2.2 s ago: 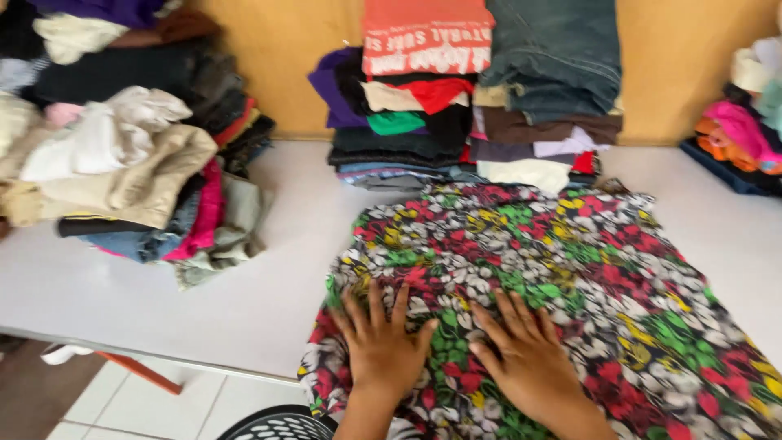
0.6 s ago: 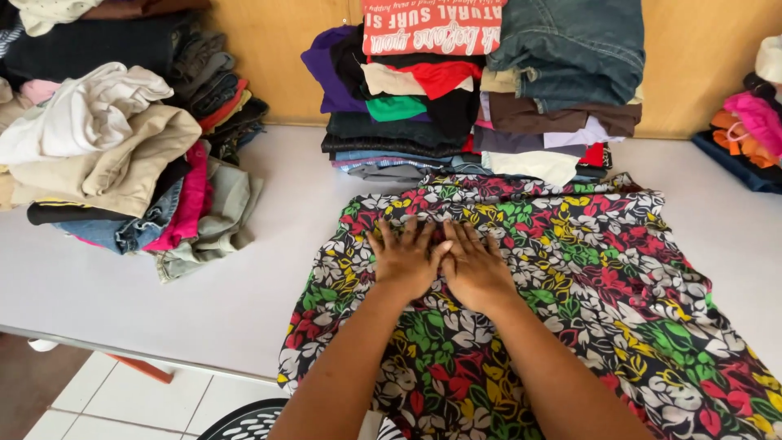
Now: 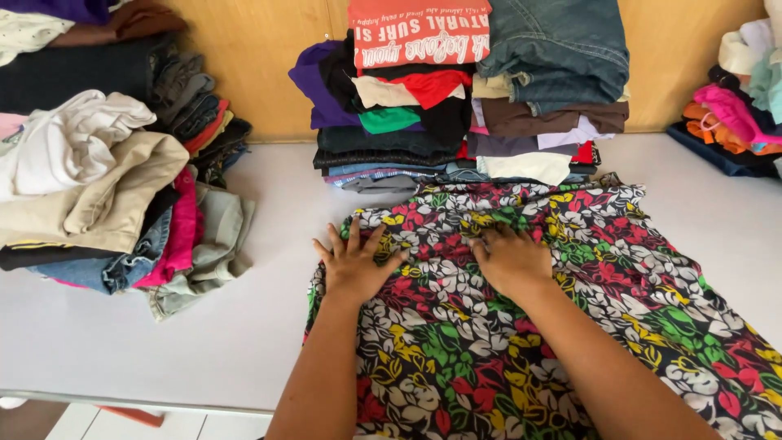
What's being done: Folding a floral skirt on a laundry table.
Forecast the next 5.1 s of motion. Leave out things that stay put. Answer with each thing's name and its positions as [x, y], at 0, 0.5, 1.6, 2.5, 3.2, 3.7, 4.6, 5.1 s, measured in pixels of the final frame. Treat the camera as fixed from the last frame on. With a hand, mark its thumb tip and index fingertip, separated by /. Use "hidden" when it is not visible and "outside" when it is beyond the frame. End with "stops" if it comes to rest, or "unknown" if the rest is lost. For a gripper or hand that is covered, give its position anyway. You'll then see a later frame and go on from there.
floral skirt: [513, 324] [506, 305] [486, 310] [484, 313] [484, 314] [488, 308] [486, 308] [496, 330]
left hand: [404, 254]/[381, 228] [417, 256]/[425, 242] [430, 201]/[440, 194] [433, 226]/[434, 211] [433, 219]/[442, 211] [446, 221]/[456, 218] [446, 234]/[452, 228] [412, 226]/[416, 229]
right hand: [471, 240]/[481, 233] [430, 184]/[428, 183] [568, 219]/[563, 205] [599, 229]/[597, 239] [604, 212]/[597, 190] [532, 202]/[518, 192] [457, 192]/[458, 176] [466, 264]/[454, 256]

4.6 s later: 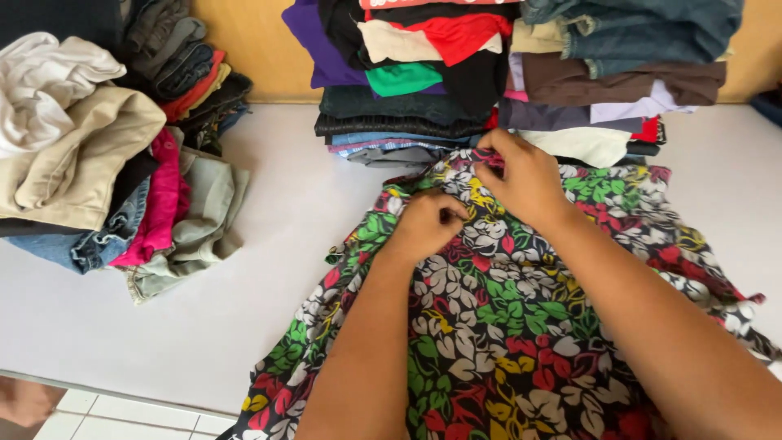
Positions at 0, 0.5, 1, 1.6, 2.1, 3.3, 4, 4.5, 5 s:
floral skirt: [501, 312] [511, 340] [502, 324] [488, 322] [486, 314] [537, 336] [546, 327] [544, 329] [546, 321]
left hand: [461, 220]/[468, 214] [421, 210]/[426, 212] [465, 191]/[428, 184] [386, 191]/[383, 195] [407, 188]/[405, 188] [410, 238]/[430, 230] [444, 257]/[445, 242] [480, 229]/[464, 206] [508, 234]/[503, 202]
right hand: [478, 172]/[480, 152] [480, 261]/[467, 250] [476, 229]/[463, 226] [521, 222]/[522, 204] [641, 208]/[642, 175] [662, 254]/[649, 229] [714, 255]/[703, 246] [686, 288]/[698, 274] [506, 230]/[508, 210]

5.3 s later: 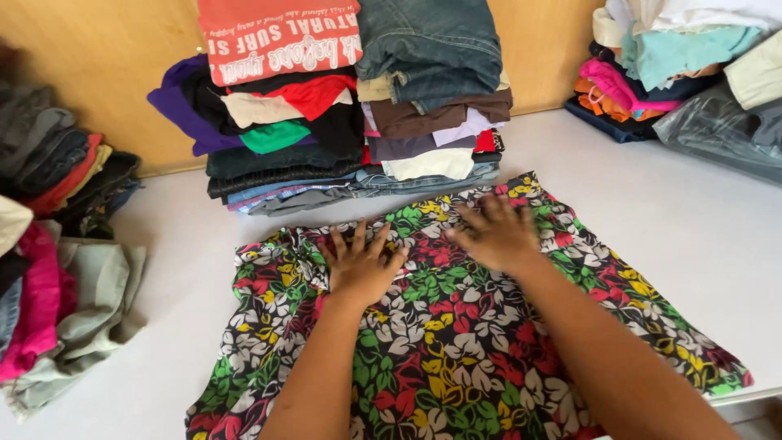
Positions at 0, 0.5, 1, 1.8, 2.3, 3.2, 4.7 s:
floral skirt: [446, 324] [447, 330] [455, 327] [437, 335] [402, 341] [436, 342] [423, 291]
left hand: [405, 249]/[385, 227] [351, 252]/[329, 231] [406, 266]/[400, 238] [406, 328]/[405, 288] outside/[406, 431] outside/[423, 414] [337, 266]/[323, 260]
right hand: [448, 227]/[457, 207] [494, 219]/[505, 196] [496, 217]/[506, 195] [466, 331]/[443, 283] [459, 398]/[427, 349] [469, 427]/[445, 416] [560, 228]/[555, 225]

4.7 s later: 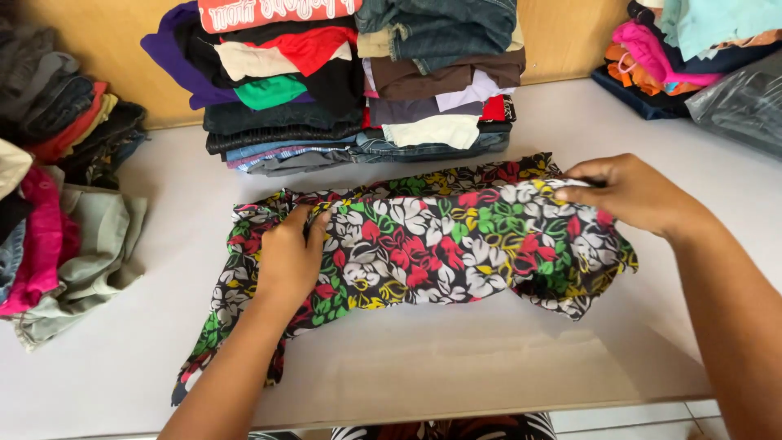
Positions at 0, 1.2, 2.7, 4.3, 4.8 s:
floral skirt: [409, 251] [388, 244] [397, 241] [407, 248] [406, 254]
left hand: [325, 219]/[312, 214] [466, 286]/[469, 217] [461, 270]/[452, 205] [466, 256]/[457, 209] [472, 269]/[467, 220]
right hand: [559, 196]/[555, 193] [645, 260]/[633, 269] [582, 196]/[592, 179] unknown

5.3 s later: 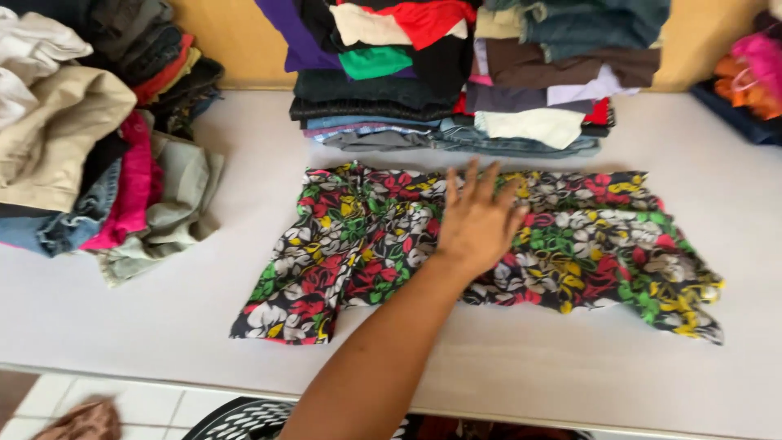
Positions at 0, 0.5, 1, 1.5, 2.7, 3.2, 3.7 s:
floral skirt: [477, 244] [473, 245] [521, 248] [547, 249] [542, 248] [558, 253] [549, 253]
left hand: [531, 212]/[520, 182] [529, 232]/[507, 195] [505, 234]/[491, 198] [414, 153]/[415, 147] [372, 182]/[367, 169] [413, 255]/[391, 242] [341, 262]/[341, 275]

